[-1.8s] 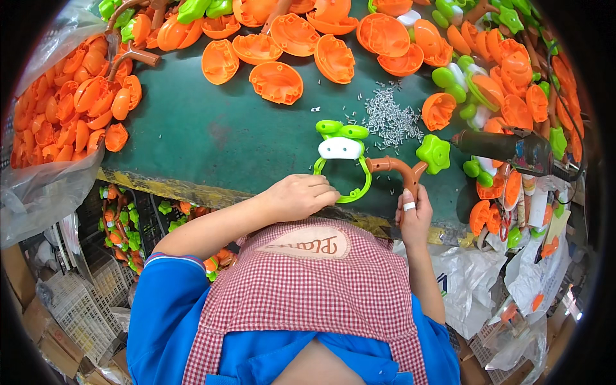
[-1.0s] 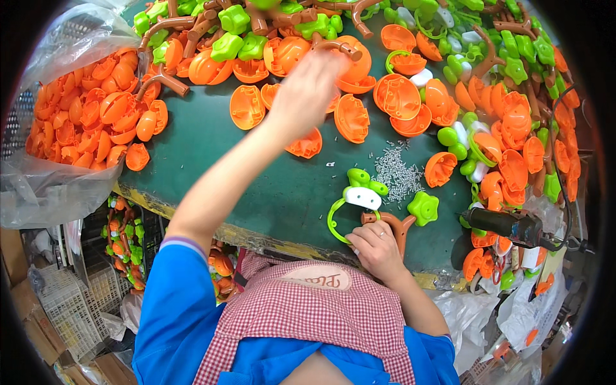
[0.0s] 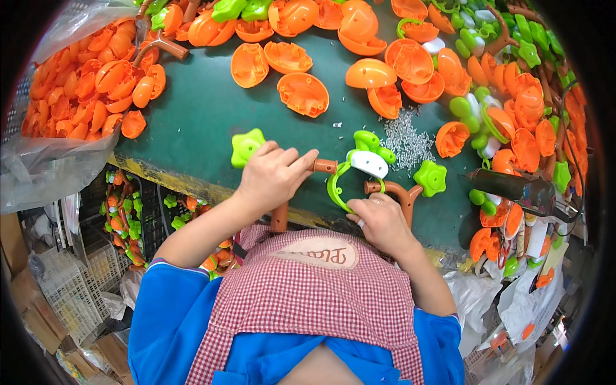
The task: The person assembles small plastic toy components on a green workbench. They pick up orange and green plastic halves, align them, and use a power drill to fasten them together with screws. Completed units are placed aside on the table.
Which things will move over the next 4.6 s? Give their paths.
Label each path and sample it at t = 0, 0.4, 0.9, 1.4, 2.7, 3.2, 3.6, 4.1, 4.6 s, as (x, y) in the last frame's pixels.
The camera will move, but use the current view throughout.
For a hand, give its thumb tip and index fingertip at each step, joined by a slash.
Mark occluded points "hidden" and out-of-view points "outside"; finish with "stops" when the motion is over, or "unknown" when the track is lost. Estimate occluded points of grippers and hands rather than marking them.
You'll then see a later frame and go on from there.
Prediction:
green ring frame with white eyes: (363, 172) (360, 171) (363, 168) (363, 166) (351, 197) (351, 197) (363, 163) (359, 172) (358, 169)
brown branch handle with green star: (281, 171) (276, 168) (286, 169) (291, 163) (291, 163) (291, 163) (291, 163) (289, 182) (296, 180)
orange back half shell: (143, 91) (143, 91) (143, 91) (146, 93) (364, 161) (374, 197) (401, 204) (410, 200) (353, 190)
left hand: (304, 171)/(313, 153) (305, 169)/(317, 152) (318, 182)/(332, 159) (178, 78)/(168, 76) (364, 161)/(363, 156) (368, 190)/(380, 160) (368, 191)/(367, 154) (372, 176)/(357, 153) (371, 157)/(358, 160)
right hand: (350, 217)/(355, 212) (350, 218)/(354, 211) (354, 212)/(347, 202) (356, 211)/(353, 198) (405, 109)/(386, 99) (381, 193)/(384, 163) (415, 204)/(418, 186) (420, 207)/(413, 194) (373, 208)/(357, 186)

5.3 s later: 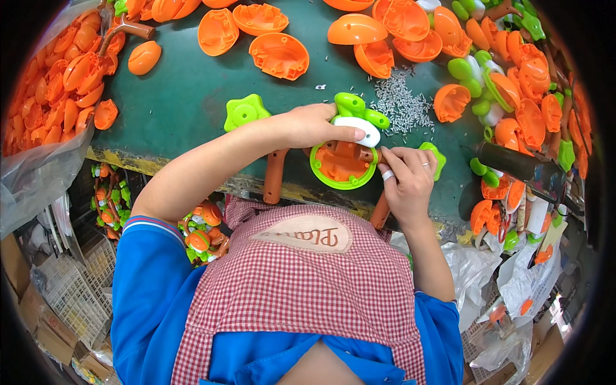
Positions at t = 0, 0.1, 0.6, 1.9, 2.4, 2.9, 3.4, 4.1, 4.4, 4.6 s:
green ring frame with white eyes: (350, 141) (350, 139) (349, 136) (353, 136) (348, 128) (362, 139) (366, 134) (373, 127) (373, 127) (363, 139)
orange face half shell: (451, 102) (451, 102) (441, 92) (346, 162) (344, 156) (355, 164) stops
black electric screwdriver: (524, 169) (524, 169) (524, 169) (524, 169) (518, 152) (491, 159) (501, 165) (496, 168) stops
left hand: (359, 135)/(346, 126) (358, 136)/(346, 125) (365, 129)/(349, 127) (349, 168)/(346, 129) (339, 161)/(319, 117) (351, 157)/(348, 110) (380, 143)/(383, 131) (367, 143)/(369, 133) (367, 150)/(370, 117) (361, 174)/(342, 100)
right hand: (385, 164)/(387, 151) (389, 161)/(390, 149) (448, 109)/(446, 85) (493, 186)/(520, 171) (506, 146)/(516, 116) (478, 153)/(486, 109) (523, 219)/(524, 109) (511, 221)/(513, 95) (518, 220)/(508, 94) (503, 209)/(495, 88)

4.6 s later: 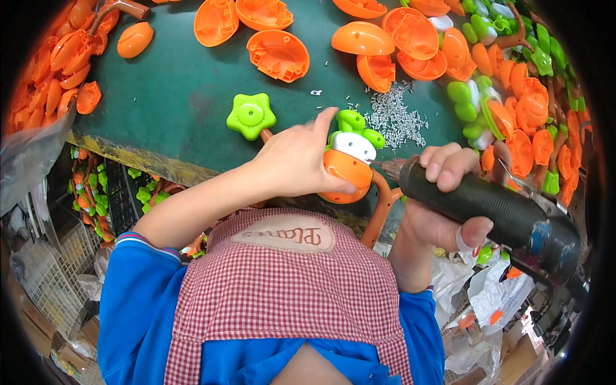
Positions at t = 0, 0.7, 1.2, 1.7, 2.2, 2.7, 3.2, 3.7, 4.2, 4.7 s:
black electric screwdriver: (486, 210) (450, 171) (467, 172) (498, 206) (481, 244) (458, 231) (480, 211) (490, 232) (464, 265) (398, 283)
left hand: (346, 186)/(336, 109) (355, 190)/(332, 113) (345, 172)/(341, 100) (388, 155)/(391, 144) (354, 191)/(372, 158) (356, 194)/(365, 167) (362, 194)/(362, 164) (369, 170)/(374, 161) (337, 196)/(364, 163) (332, 192)/(361, 166)
right hand: (485, 249)/(499, 131) (402, 195)/(406, 115) (446, 173)/(456, 117) (498, 238)/(517, 157) (476, 284)/(504, 179) (419, 247)/(446, 168) (460, 229)/(471, 140) (493, 281)/(521, 188) (455, 319)/(494, 193) (361, 303)/(390, 197)

